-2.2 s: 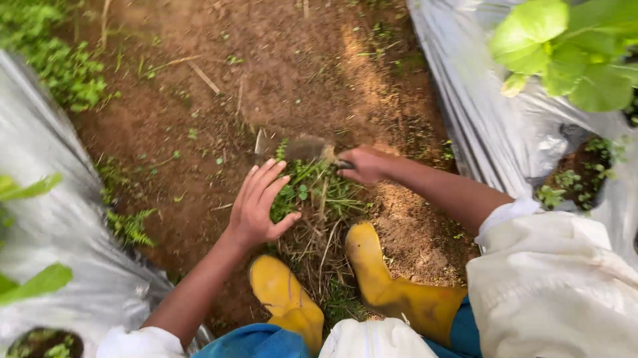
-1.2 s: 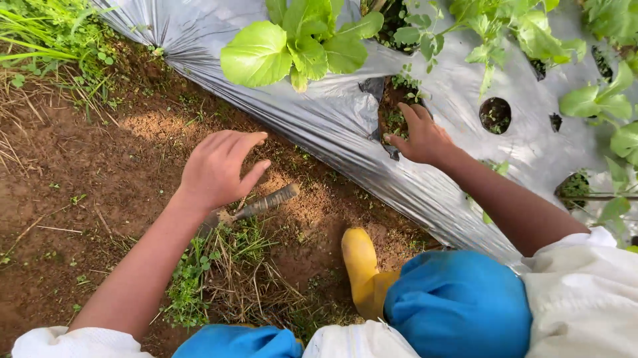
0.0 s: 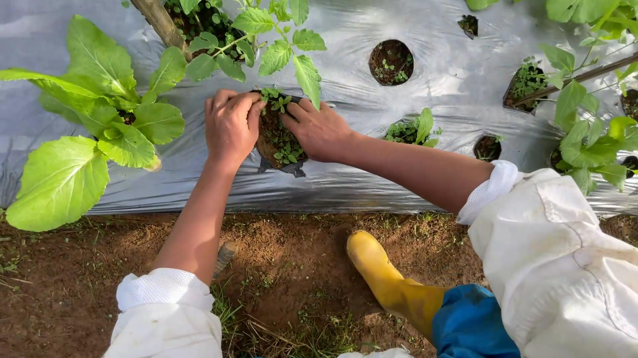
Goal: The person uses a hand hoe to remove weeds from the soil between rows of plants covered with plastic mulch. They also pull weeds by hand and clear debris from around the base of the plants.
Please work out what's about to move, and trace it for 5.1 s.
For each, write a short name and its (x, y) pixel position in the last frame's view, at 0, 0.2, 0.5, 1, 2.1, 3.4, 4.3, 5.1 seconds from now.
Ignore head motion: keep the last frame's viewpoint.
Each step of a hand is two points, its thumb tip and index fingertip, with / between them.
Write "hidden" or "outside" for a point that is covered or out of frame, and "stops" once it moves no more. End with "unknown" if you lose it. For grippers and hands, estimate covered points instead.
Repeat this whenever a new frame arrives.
small bunch of green weeds: (271, 99) (262, 106) (280, 149) (275, 149) (269, 146) (212, 122) (292, 112) (307, 136)
clump of weeds with soil: (284, 107) (288, 130) (286, 133) (287, 141) (285, 142) (270, 108) (372, 107) (393, 131)
left hand: (264, 102)/(259, 104) (262, 113)/(257, 114) (284, 161)/(273, 135) (280, 148)/(277, 142) (277, 152)/(273, 157) (215, 116)/(216, 112) (290, 109)/(288, 108) (304, 138)/(301, 134)
right hand: (300, 130)/(288, 119) (293, 137)/(294, 133) (292, 159)/(285, 137) (286, 140)/(286, 143) (287, 148)/(282, 143) (280, 103)/(266, 105) (366, 104)/(362, 112) (384, 146)/(392, 142)

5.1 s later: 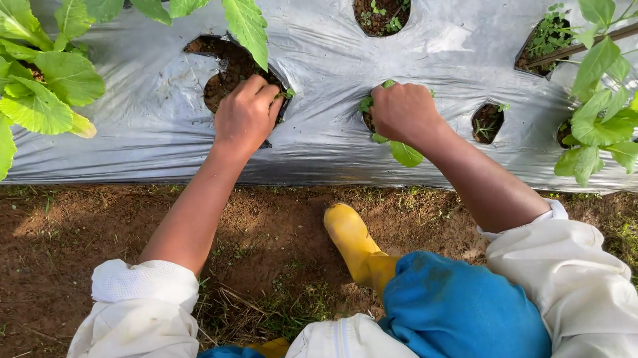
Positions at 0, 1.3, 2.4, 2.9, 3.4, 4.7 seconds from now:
small bunch of green weeds: (280, 95) (263, 96) (375, 76) (379, 95) (382, 86) (342, 84)
clump of weeds with soil: (384, 92) (393, 94) (419, 113) (410, 112) (447, 103) (458, 96)
left hand: (278, 98)/(275, 93) (266, 103)/(266, 77) (372, 95)/(375, 94) (375, 114)/(385, 93) (380, 87)/(377, 86) (336, 90)/(345, 78)
right hand: (373, 109)/(383, 104) (374, 108)/(382, 108) (409, 125)/(410, 105) (407, 118)/(406, 117) (449, 89)/(445, 100) (471, 79)/(463, 79)

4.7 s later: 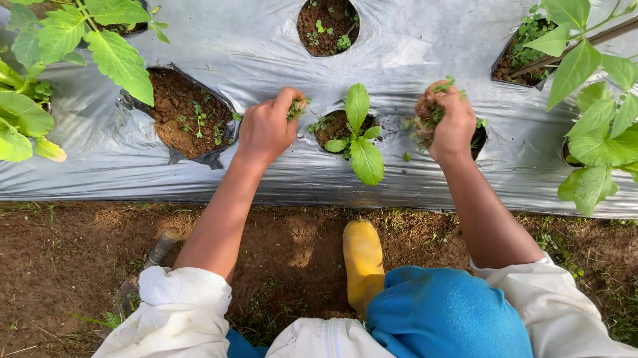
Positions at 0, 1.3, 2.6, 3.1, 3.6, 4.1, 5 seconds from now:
small bunch of green weeds: (296, 108) (33, 269) outside outside outside outside hidden
clump of weeds with soil: (430, 114) (228, 125) (147, 152) outside outside hidden hidden
left hand: (291, 114)/(297, 103) (32, 257)/(84, 261) outside outside outside outside (281, 318)/(266, 353)
right hand: (442, 96)/(434, 96) (223, 130)/(234, 121) (142, 170)/(165, 152) outside outside outside (156, 226)/(142, 214)

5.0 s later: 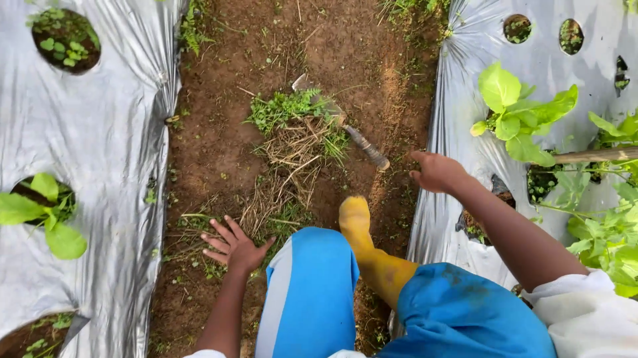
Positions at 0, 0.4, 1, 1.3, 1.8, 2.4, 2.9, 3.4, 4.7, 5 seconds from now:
hand hoe with flat metal blade: (331, 111) (329, 111) (324, 140) (331, 70) (346, 111) (371, 130) (376, 134) (382, 142) (323, 199) (294, 106)
pile of weeds and dry grass: (294, 154) (294, 154) (297, 152) (291, 175) (291, 175) (300, 176) (287, 185) (288, 186) (267, 209) (258, 210)
left hand: (274, 238)/(226, 217) (253, 252)/(227, 224) (267, 245)/(217, 227) (254, 253)/(195, 254) (258, 238)/(198, 229) (304, 170)/(282, 141) (287, 185)/(277, 167) (273, 195)/(269, 178) (258, 250)/(250, 237) (261, 269)/(248, 254)
right hand: (411, 175)/(409, 158) (357, 153)/(361, 140) (342, 157)/(346, 151) (344, 121)/(349, 114) (368, 160)/(370, 149) (371, 168)/(372, 171) (380, 165)/(374, 175) (387, 172)/(380, 178) (328, 209)/(334, 206) (316, 146)/(321, 146)

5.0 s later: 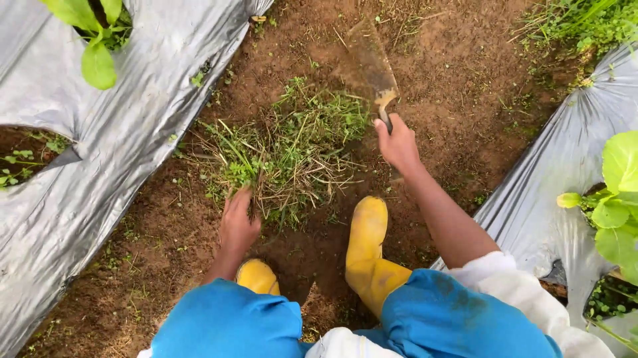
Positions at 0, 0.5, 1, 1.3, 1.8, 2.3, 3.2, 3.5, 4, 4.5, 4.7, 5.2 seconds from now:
hand hoe with flat metal blade: (376, 72) (311, 185) (329, 125) (337, 115) (378, 88) (322, 124) (335, 172) (323, 186) (314, 196) (325, 171) (315, 183) (312, 172)
pile of weeds and dry grass: (284, 157) (264, 179) (267, 167) (262, 185) stops
left hand: (256, 215)/(251, 193) (264, 207)/(213, 184) (275, 202)/(237, 171) (287, 190)/(256, 145) (363, 130)/(338, 95) (312, 132)/(294, 138) (231, 136)/(229, 142) (294, 174)/(266, 148) (267, 185)/(261, 185) (304, 158)/(249, 116) (306, 153)/(235, 104) (293, 134)/(215, 104)
right hand: (374, 125)/(379, 129) (317, 199)/(323, 190) (336, 178)/(343, 179) (355, 168)/(353, 174) (395, 167)/(376, 174) (359, 189)/(354, 199) (372, 214)/(371, 220) (366, 224)/(368, 231) (363, 229)/(367, 237) (373, 213)/(370, 222) (361, 218)/(362, 229) (355, 212)/(357, 223)

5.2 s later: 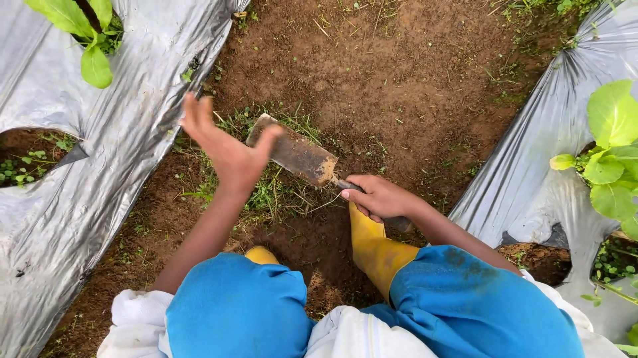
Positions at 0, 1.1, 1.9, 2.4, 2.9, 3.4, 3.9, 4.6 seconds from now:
hand hoe with flat metal blade: (302, 156) (355, 30) (401, 28) (397, 34) (395, 35) (403, 19) (400, 18) outside
left hand: (279, 118)/(202, 93) (250, 59)/(246, 68) outside outside/(290, 8) (279, 169)/(267, 170) (339, 172)/(321, 165) outside outside
right hand: (346, 191)/(349, 202) (369, 69)/(364, 81) (400, 74)/(398, 86) (397, 77)/(397, 87) (397, 77)/(396, 87) (402, 63)/(402, 73) (419, 62)/(420, 62) outside

